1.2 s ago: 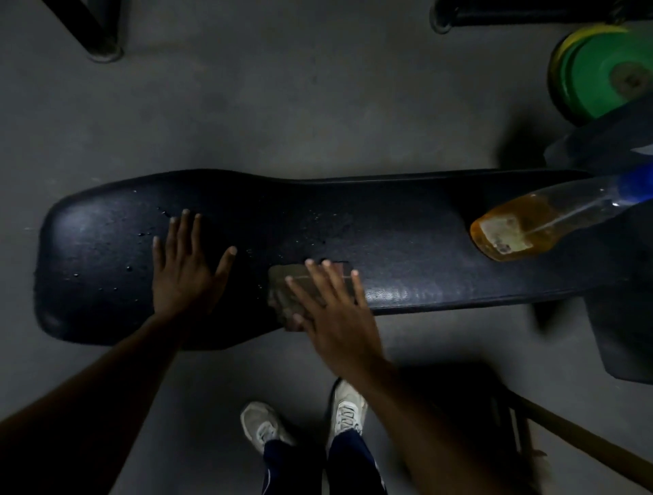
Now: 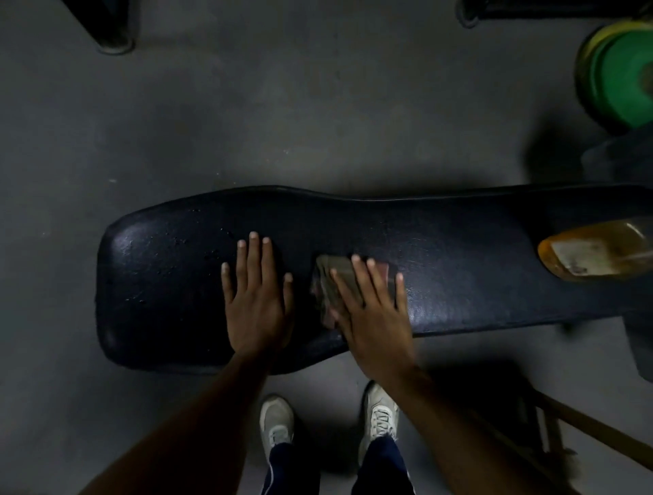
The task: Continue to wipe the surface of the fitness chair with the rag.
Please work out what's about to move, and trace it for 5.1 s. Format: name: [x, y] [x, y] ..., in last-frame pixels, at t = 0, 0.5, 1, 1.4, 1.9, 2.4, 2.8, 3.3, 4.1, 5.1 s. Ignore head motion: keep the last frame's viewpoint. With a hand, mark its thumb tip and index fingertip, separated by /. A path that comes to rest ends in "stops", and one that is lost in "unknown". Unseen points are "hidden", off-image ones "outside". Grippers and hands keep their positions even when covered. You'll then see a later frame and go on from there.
olive and pink checked rag: [349, 290] [331, 287] [295, 287] [316, 259] [294, 231] [224, 219] [264, 324] [223, 240] [125, 282] [187, 277]
left hand: [284, 275]/[259, 242] [278, 275]/[260, 241] [208, 294]/[189, 259] [206, 293]/[189, 258] [208, 295]/[191, 257] [208, 294]/[190, 258] [207, 295]/[190, 259] [177, 300]/[161, 263] [78, 323]/[77, 294] [56, 315]/[91, 305]
right hand: [340, 309]/[341, 268] [318, 304]/[331, 267] [279, 300]/[293, 261] [305, 270]/[322, 237] [286, 249]/[291, 213] [219, 235]/[215, 199] [269, 356]/[246, 313] [209, 261]/[213, 223] [122, 300]/[110, 261] [173, 292]/[185, 251]

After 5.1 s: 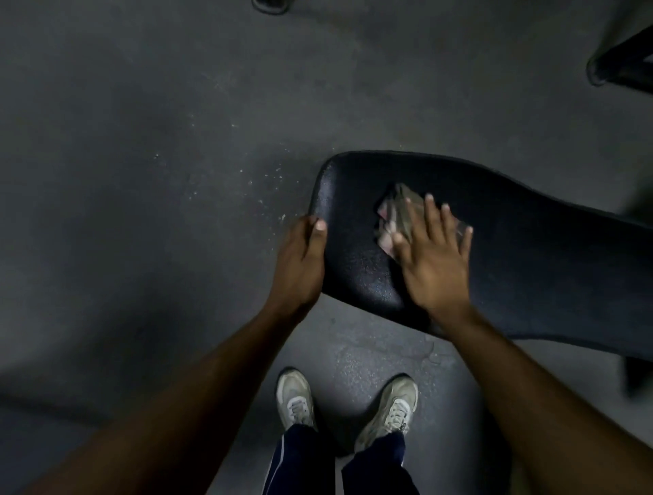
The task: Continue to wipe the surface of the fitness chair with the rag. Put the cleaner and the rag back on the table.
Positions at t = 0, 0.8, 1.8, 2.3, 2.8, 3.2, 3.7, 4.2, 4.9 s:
olive and pink checked rag: [413, 225] [483, 307] [581, 330] outside outside outside outside outside outside
left hand: [318, 220]/[331, 223] [500, 264]/[476, 229] [548, 287]/[535, 240] outside outside outside outside outside outside
right hand: [402, 234]/[412, 201] [458, 322]/[478, 286] [576, 360]/[591, 324] outside outside outside outside outside outside

